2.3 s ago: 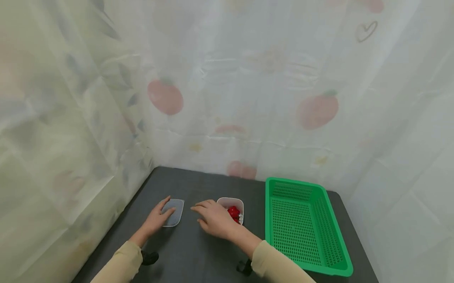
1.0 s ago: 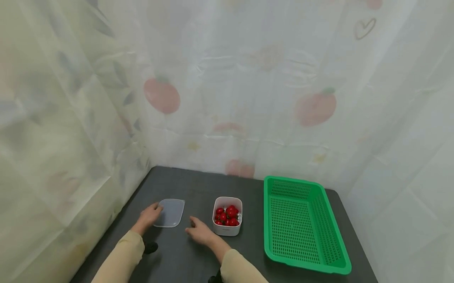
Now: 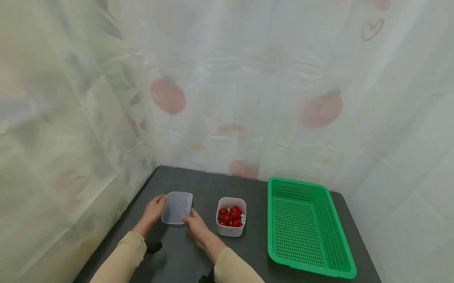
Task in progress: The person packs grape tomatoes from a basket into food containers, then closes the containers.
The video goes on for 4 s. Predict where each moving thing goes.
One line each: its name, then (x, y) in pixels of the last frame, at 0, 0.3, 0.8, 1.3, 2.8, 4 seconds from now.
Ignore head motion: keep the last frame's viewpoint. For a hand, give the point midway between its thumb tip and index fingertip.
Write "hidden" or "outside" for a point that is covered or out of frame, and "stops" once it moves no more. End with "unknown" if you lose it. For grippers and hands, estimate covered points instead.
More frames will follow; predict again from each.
translucent square plastic lid: (177, 208) (180, 195) (197, 184) (215, 187) (230, 211) (230, 212)
left hand: (158, 196) (159, 185) (176, 180) (195, 187) (214, 216) (213, 212)
right hand: (178, 214) (184, 202) (203, 189) (221, 191) (237, 218) (240, 214)

